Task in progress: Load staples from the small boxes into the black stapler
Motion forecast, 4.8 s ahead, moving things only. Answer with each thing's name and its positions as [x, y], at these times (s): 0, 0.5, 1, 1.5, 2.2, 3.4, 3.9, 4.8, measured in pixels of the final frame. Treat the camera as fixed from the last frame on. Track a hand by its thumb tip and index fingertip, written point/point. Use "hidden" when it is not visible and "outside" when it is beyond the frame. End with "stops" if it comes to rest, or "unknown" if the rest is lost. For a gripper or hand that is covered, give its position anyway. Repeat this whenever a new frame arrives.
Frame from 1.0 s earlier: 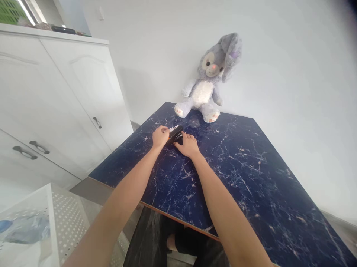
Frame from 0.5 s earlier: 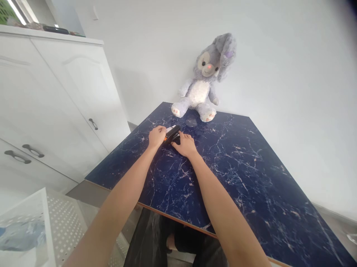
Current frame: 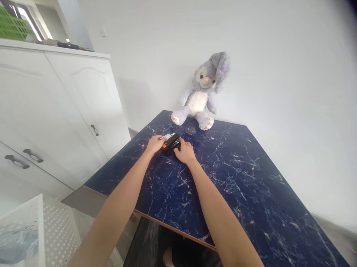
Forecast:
black stapler: [171, 143] [170, 143] [170, 143] [173, 142] [174, 144] [181, 148] [184, 149] [188, 151]
red and white staple box: [166, 137] [156, 132] [161, 135] [167, 139] [168, 141] [169, 139] [168, 139] [174, 136]
left hand: [165, 138]/[166, 138] [154, 133]/[153, 132] [161, 137]/[162, 138] [165, 139]/[167, 141] [167, 142]/[169, 142] [173, 144]/[174, 137] [172, 142]/[171, 136] [171, 136]/[170, 133]
right hand: [176, 148]/[180, 138] [179, 151]/[181, 142] [179, 151]/[181, 143] [182, 143]/[181, 133] [183, 142]/[177, 135] [186, 153]/[190, 153] [192, 155]/[191, 152] [203, 145]/[202, 143]

